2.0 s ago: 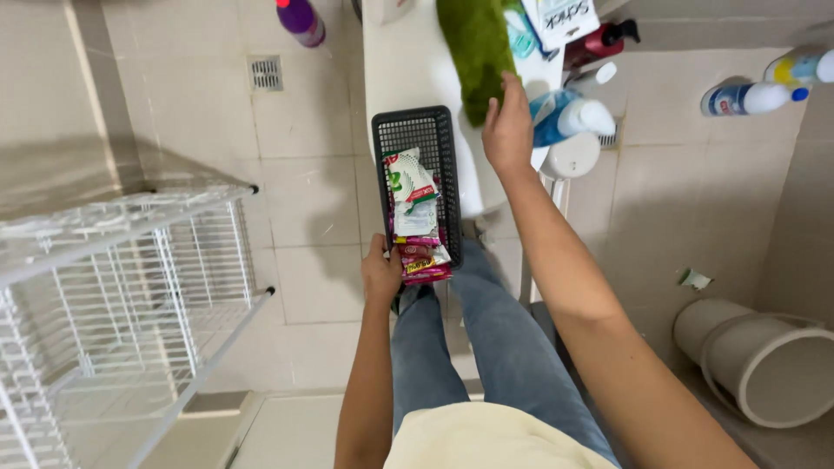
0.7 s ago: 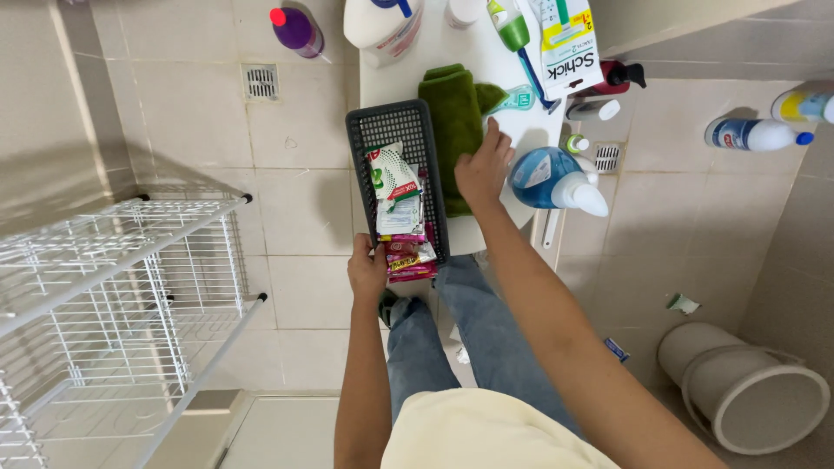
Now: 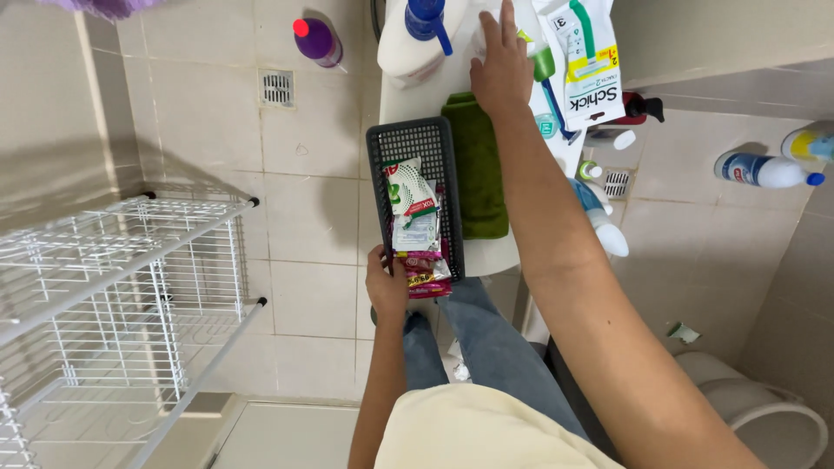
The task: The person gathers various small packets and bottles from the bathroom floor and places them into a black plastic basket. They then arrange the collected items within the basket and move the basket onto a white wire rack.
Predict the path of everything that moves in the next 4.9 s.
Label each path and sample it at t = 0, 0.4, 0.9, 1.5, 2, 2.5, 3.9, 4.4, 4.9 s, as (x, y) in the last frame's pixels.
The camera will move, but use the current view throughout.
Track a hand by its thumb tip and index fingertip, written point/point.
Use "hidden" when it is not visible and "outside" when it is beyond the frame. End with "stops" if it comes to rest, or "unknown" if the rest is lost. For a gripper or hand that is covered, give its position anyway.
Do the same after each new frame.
small white-lidded jar: (477, 39) (483, 52) (482, 120) (419, 166) (413, 158) (410, 149) (391, 156) stops
small teal bottle: (546, 125) (546, 125) (546, 125) (546, 125) (546, 125) (546, 125) (546, 125) (532, 134) (520, 143)
left hand: (397, 264)/(384, 248) (402, 264)/(382, 244) (402, 264)/(384, 244) (398, 272)/(381, 247) (393, 276)/(373, 245) (389, 219)/(398, 205) (399, 243)/(391, 219) (407, 261)/(394, 234) (430, 228)/(418, 205)
right hand: (480, 64)/(485, 15) (483, 80)/(476, 37) (469, 138)/(480, 109) (418, 192)/(406, 166) (410, 173)/(416, 144) (401, 166)/(407, 134) (510, 147)/(513, 122) (526, 128)/(527, 104) (530, 155)/(544, 133)

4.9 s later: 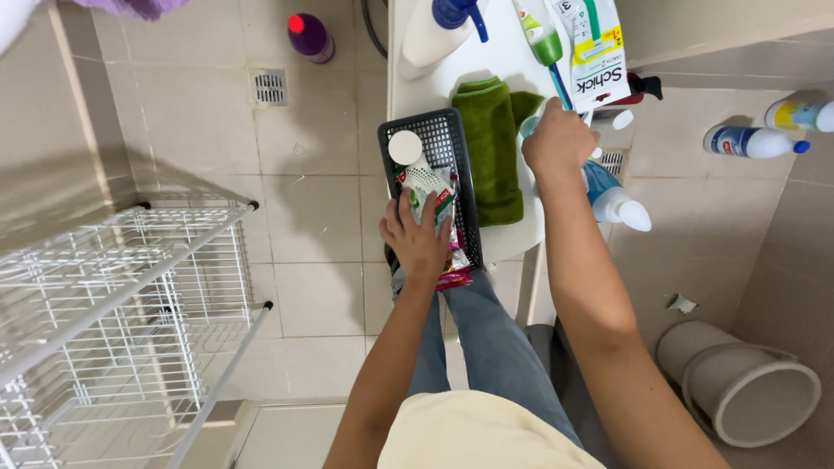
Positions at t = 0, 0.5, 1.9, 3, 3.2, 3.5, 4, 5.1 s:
small teal bottle: (529, 126) (434, 137) (430, 131) stops
green-capped bottle: (540, 31) (540, 31) (540, 31) (536, 60) (529, 125) (468, 160) (440, 148) (442, 151)
left hand: (447, 216)/(435, 194) (418, 213)/(425, 204) (450, 215)/(447, 188) (424, 225)/(423, 203) (421, 227)/(418, 207) (427, 232)/(420, 210) (417, 217)/(419, 213) (405, 233)/(394, 208)
right hand: (541, 137)/(552, 114) (456, 153)/(443, 135) (533, 80)/(557, 48) (534, 75)/(555, 59) (533, 137)/(551, 119) (469, 167)/(483, 150) (421, 152)/(448, 138) (426, 216)/(430, 188)

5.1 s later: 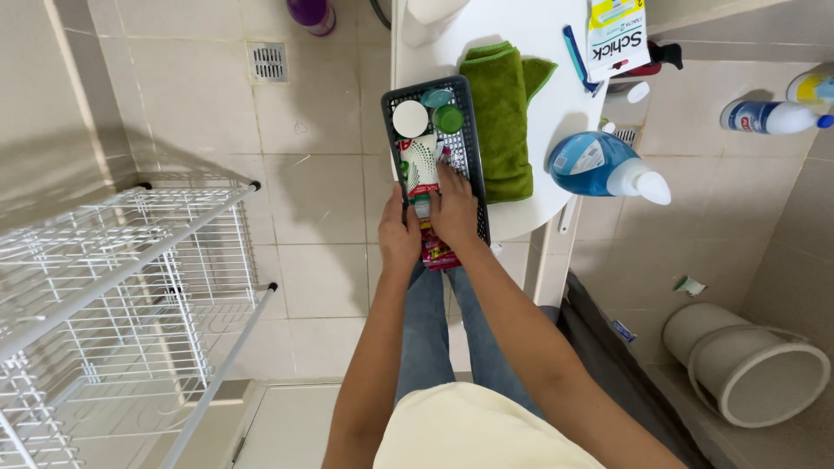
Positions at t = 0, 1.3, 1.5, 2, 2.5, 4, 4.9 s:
blue disposable razor: (577, 59) (577, 59) (577, 59) (577, 59) (603, 77) (481, 237) (440, 251)
Schick razor pack: (616, 29) (616, 29) (616, 29) (616, 29) (616, 29) (706, 134) (470, 182)
left hand: (409, 209)/(398, 182) (541, 187)/(550, 162) (578, 167)/(584, 143) (596, 126)/(591, 99) (599, 107)/(606, 60) (494, 253)/(496, 238) (452, 262)/(453, 255)
right hand: (432, 191)/(436, 162) (707, 191)/(699, 162) (701, 91)/(704, 71) (602, 103)/(607, 78) (632, 93)/(629, 83) (776, 204)/(799, 185) (499, 206)/(491, 201)

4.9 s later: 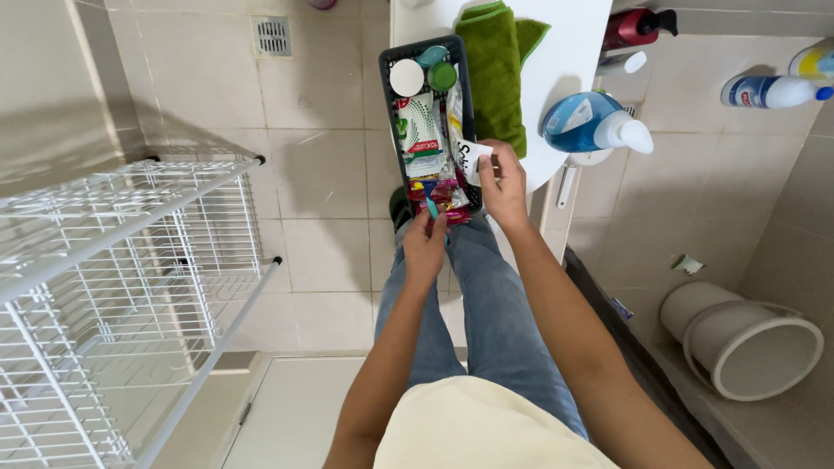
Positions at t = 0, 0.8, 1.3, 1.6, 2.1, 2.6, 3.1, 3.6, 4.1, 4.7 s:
blue disposable razor: (431, 205) (452, 188) (470, 161) (467, 147) (456, 151) stops
left hand: (442, 213)/(444, 209) (463, 199)/(459, 191) (472, 187)/(465, 164) (441, 205)/(435, 187) (420, 220)/(406, 201) (408, 219)/(406, 200) (402, 187)/(412, 180) (403, 188)/(411, 181) (414, 181)/(416, 179) (420, 184)/(418, 191)
right hand: (486, 155)/(479, 151) (480, 212)/(480, 196) (465, 178)/(472, 174) (462, 163)/(474, 162) (442, 228)/(443, 205) (434, 210)/(437, 207) (432, 208)/(437, 204) (431, 201)/(434, 196) (433, 198)/(432, 194) (431, 202)/(434, 204)

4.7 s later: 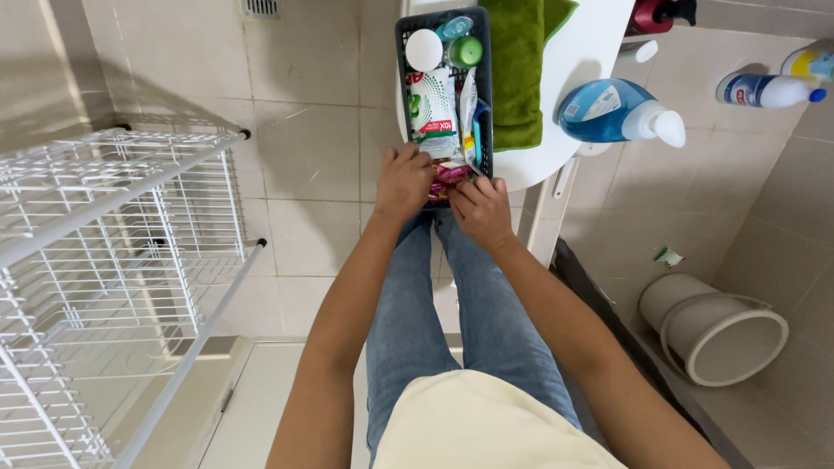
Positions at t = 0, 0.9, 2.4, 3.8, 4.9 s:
white and green sachets: (431, 115) (431, 115) (435, 99) (440, 104) (444, 155)
magenta sachet strip: (446, 180) (446, 181) (446, 181) (447, 205) (461, 201)
left hand: (433, 169)/(429, 177) (420, 171)/(421, 158) (420, 118)/(425, 113) (435, 126)/(436, 113) (442, 187)/(445, 169)
right hand: (447, 190)/(450, 192) (463, 152)/(467, 156) (475, 137)/(474, 142) (432, 175)/(437, 161) (489, 192)/(483, 181)

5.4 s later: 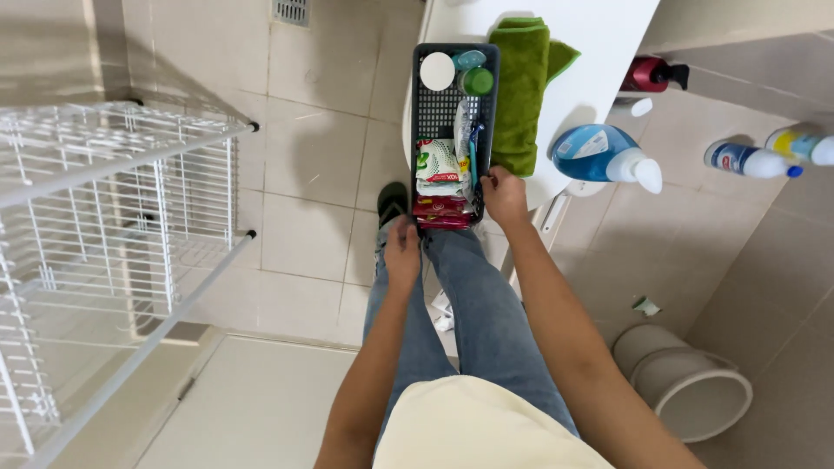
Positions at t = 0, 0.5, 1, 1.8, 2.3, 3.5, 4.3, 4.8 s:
black plastic basket: (453, 133) (449, 133) (447, 131) (387, 214) (336, 327) (26, 435) outside outside
left hand: (410, 227)/(401, 218) (422, 226)/(420, 217) (427, 217)/(419, 208) (352, 280)/(339, 267) (278, 392)/(272, 382) outside outside outside
right hand: (482, 179)/(486, 176) (508, 108)/(503, 98) (491, 63)/(477, 42) (446, 168)/(442, 157) (418, 286)/(415, 276) outside outside outside

